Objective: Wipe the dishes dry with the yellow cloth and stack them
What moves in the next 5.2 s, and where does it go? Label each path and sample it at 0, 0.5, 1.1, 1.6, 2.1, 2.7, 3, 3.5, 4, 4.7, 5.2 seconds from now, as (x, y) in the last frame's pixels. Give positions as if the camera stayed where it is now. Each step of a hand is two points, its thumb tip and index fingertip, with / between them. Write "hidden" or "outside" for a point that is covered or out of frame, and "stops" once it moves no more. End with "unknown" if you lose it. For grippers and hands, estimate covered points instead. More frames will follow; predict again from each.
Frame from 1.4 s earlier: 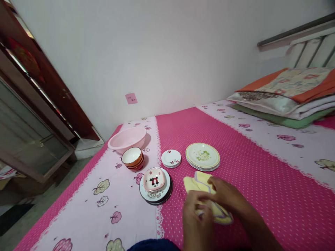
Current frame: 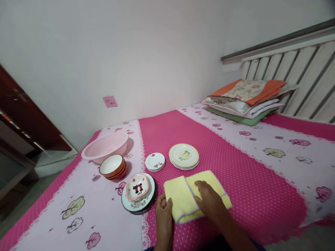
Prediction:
yellow cloth: (195, 196) (203, 188) (205, 187) (207, 188) (203, 192) (169, 176) (170, 180) (175, 178) (174, 179) (177, 188) (169, 178)
pink square cat dish: (138, 188) (138, 188) (138, 188) (138, 188) (138, 188) (138, 188) (139, 187) (138, 188) (137, 188) (165, 173) (156, 174)
left hand: (173, 196)/(169, 194) (173, 195)/(177, 191) (177, 195)/(179, 194) (178, 195)/(179, 194) (183, 197)/(186, 192) (187, 204)/(185, 212) (145, 191)/(140, 182) (140, 198)/(137, 176) (139, 197)/(135, 172) (174, 183)/(157, 153) (147, 174)/(148, 162)
right hand: (196, 196)/(192, 185) (199, 192)/(196, 188) (213, 185)/(212, 172) (215, 179)/(214, 173) (202, 185)/(201, 187) (173, 170)/(170, 165) (173, 174)/(169, 168) (176, 167)/(173, 166) (172, 166)/(172, 165) (169, 166)/(166, 161) unknown

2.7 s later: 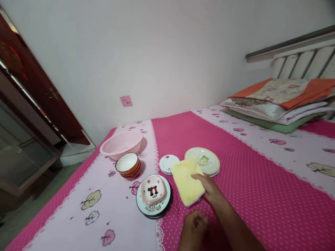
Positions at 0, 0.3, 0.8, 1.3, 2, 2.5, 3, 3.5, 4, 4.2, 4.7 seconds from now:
yellow cloth: (187, 181) (188, 186) (194, 185) (192, 186) (198, 197) (191, 185) (182, 172) (193, 178) (190, 171) (186, 178) (195, 192)
pink square cat dish: (153, 190) (154, 189) (152, 189) (152, 190) (183, 178) (173, 177) (179, 189) (181, 190) (178, 185) (175, 185) (179, 180)
left hand: (211, 218)/(206, 226) (162, 195)/(157, 184) (155, 202)/(152, 176) (155, 200)/(151, 172) (197, 192)/(176, 155) (166, 178)/(165, 164) (172, 175)/(175, 165) (170, 180)/(178, 171) (167, 173)/(173, 167) (167, 173)/(174, 168) (188, 184)/(179, 164)

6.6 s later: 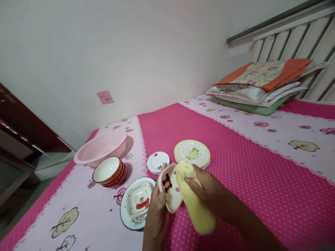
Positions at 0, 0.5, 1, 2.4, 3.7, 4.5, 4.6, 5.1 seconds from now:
yellow cloth: (194, 197) (197, 188) (171, 192) (183, 190) (199, 176) (198, 184) (198, 183) (170, 206)
pink square cat dish: (171, 187) (170, 182) (162, 176) (170, 186) (162, 183) (173, 179) (173, 179) (170, 172)
left hand: (164, 188)/(168, 167) (156, 178)/(163, 165) (161, 178)/(163, 166) (169, 183)/(171, 167) (144, 179)/(153, 168) (181, 189)/(164, 167) (175, 185)/(166, 168) (161, 177)/(168, 179)
right hand: (187, 176)/(180, 170) (192, 165)/(184, 160) (183, 203)/(164, 174) (187, 191)/(178, 184) (203, 181)/(189, 170) (192, 164)/(191, 158) (193, 165)/(193, 157) (181, 209)/(163, 189)

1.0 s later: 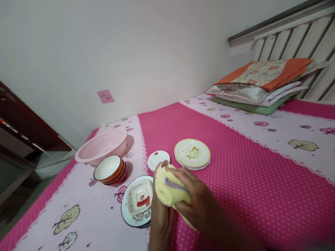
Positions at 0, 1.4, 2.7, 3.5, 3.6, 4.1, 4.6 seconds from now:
yellow cloth: (172, 190) (184, 188) (200, 174) (199, 182) (198, 181) (171, 203) (206, 189)
pink square cat dish: (162, 174) (171, 184) (162, 181) (173, 177) (173, 177) (170, 171) (177, 186)
left hand: (162, 176)/(163, 164) (169, 181)/(172, 165) (145, 177)/(153, 167) (181, 187)/(164, 165) (176, 183)/(167, 166) (162, 175)/(169, 177) (160, 185)/(173, 174)
right hand: (183, 200)/(165, 172) (188, 188)/(179, 182) (203, 179)/(189, 168) (192, 162)/(192, 156) (193, 164)/(193, 156) (181, 206)/(164, 187) (198, 169)/(195, 169)

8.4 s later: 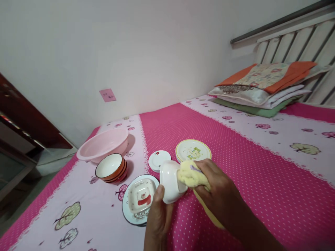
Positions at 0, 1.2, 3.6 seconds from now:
yellow cloth: (195, 180) (196, 207) (179, 206)
pink square cat dish: (172, 181) (183, 177) (157, 160)
left hand: (161, 181)/(169, 168) (175, 182)/(171, 169) (122, 179)/(125, 176)
right hand: (199, 180)/(189, 170) (191, 173)/(187, 170) (159, 167)/(154, 148)

